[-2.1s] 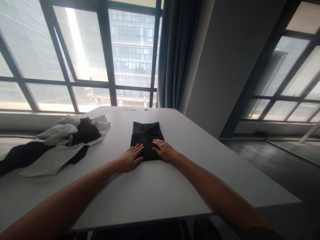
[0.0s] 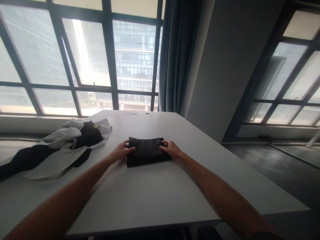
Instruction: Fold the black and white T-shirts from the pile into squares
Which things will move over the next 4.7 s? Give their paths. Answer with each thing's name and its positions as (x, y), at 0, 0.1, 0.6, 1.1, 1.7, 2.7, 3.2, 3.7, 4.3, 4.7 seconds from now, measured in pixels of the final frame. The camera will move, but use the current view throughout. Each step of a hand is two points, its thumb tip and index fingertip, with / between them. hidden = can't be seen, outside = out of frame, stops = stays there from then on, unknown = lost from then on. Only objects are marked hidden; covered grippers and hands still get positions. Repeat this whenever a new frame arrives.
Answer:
plain black T-shirt: (148, 151) (148, 151) (148, 149) (146, 145) (151, 146) (204, 140) (211, 144) (212, 147) stops
black T-shirt with white and yellow print: (87, 135) (87, 135) (87, 135) (87, 135) (87, 135) (87, 135) (87, 135) (89, 133) (130, 144) (133, 150)
left hand: (137, 147)/(134, 142) (136, 151)/(133, 141) (132, 148)/(134, 139) (146, 154)/(147, 151) (132, 146)/(129, 142) (127, 150)/(127, 145) (124, 148)/(125, 145) (87, 134)/(86, 137) (134, 148)/(137, 145) (110, 145)/(111, 144)
right hand: (159, 146)/(160, 143) (160, 148)/(159, 143) (163, 144)/(162, 139) (151, 152)/(150, 147) (156, 141)/(160, 136) (190, 139)/(198, 139) (195, 144)/(199, 143) (187, 139)/(190, 138) (161, 148)/(159, 139) (152, 152)/(147, 153)

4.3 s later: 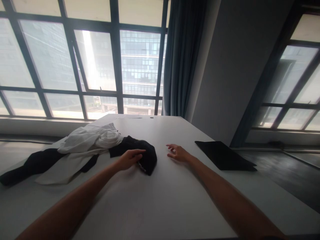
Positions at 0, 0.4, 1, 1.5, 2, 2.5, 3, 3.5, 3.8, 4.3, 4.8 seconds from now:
black T-shirt with white and yellow print: (138, 151) (140, 156) (147, 146) (151, 146) (148, 142) (155, 164) (156, 159) (157, 157) (156, 165) (144, 170) (152, 152)
left hand: (142, 155)/(145, 152) (117, 151)/(118, 149) (112, 139)/(109, 134) (119, 146)/(121, 145) (109, 133)/(111, 133) (125, 142)/(129, 138) (132, 152)/(129, 135) (123, 145)/(124, 143) (122, 147)/(126, 142) (126, 143)/(128, 137) (127, 148)/(126, 145)
right hand: (168, 155)/(166, 146) (160, 159)/(155, 160) (184, 143)/(184, 143) (185, 146)/(184, 144) (187, 139)/(187, 138) (156, 152)/(155, 146) (146, 129)/(148, 130) (160, 127)/(164, 128) (143, 145)/(138, 145) (133, 151)/(126, 144) (141, 120)/(142, 119)

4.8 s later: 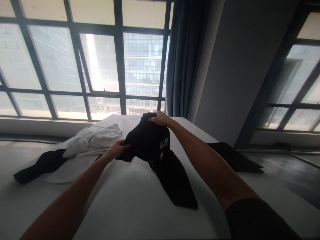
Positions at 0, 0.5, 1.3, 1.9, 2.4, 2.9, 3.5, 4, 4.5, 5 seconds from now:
black T-shirt with white and yellow print: (158, 152) (158, 156) (163, 126) (155, 135) (151, 151) (151, 151) (152, 148) (150, 151) (153, 151) (153, 156)
left hand: (133, 148)/(132, 145) (135, 139)/(129, 132) (156, 144)/(153, 144) (126, 103)/(127, 104) (138, 130)/(136, 129) (135, 156)/(132, 153) (134, 160)/(130, 151) (128, 166)/(126, 153) (128, 165)/(129, 153) (124, 172)/(130, 153)
right hand: (147, 121)/(148, 119) (141, 128)/(141, 126) (167, 93)/(167, 92) (200, 116)/(197, 115) (182, 134)/(186, 133) (182, 163)/(185, 158) (194, 139)/(193, 137) (187, 161)/(189, 161) (209, 155)/(216, 157) (194, 162)/(190, 155)

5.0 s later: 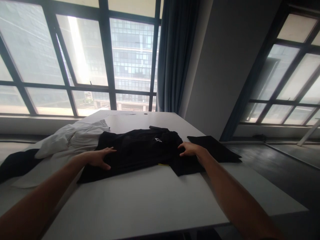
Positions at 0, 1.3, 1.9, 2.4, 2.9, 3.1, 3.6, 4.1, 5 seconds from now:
black T-shirt with white and yellow print: (140, 153) (137, 160) (139, 160) (142, 153) (142, 147) (142, 144) (143, 140) (144, 141) (146, 143)
left hand: (109, 170)/(116, 150) (112, 127)/(111, 127) (129, 138)/(125, 133) (129, 134)/(126, 131) (128, 135)/(125, 131) (128, 133)/(126, 130) (124, 152)/(124, 147) (110, 154)/(107, 156) unknown
right hand: (181, 156)/(177, 149) (164, 134)/(167, 134) (157, 132)/(162, 128) (159, 132)/(164, 129) (161, 131)/(166, 129) (162, 130)/(166, 128) (168, 146)/(168, 138) (183, 166)/(180, 159) (197, 157)/(189, 151)

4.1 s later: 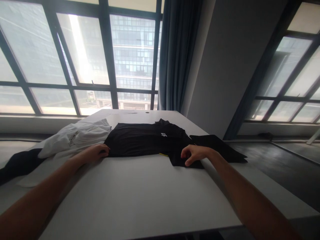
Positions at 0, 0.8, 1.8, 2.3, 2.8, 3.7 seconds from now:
right hand: (186, 165)/(183, 159) (201, 156)/(191, 150) (193, 157)/(190, 154) (198, 145)/(199, 148) (190, 141)/(192, 143) (189, 140)/(193, 144)

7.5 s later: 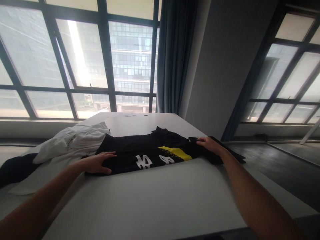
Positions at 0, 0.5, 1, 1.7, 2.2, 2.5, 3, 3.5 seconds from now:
left hand: (111, 172)/(117, 156) (110, 173)/(116, 155) (107, 171)/(112, 156) (108, 151)/(105, 151) (105, 149)/(104, 147) (122, 158)/(124, 152) (115, 159)/(113, 151) (116, 151)/(112, 151)
right hand: (196, 142)/(194, 143) (195, 148)/(195, 143) (206, 159)/(199, 153) (183, 144)/(182, 143) (183, 141)/(182, 137) (170, 150)/(171, 145) (180, 146)/(184, 142) (179, 142)/(185, 146)

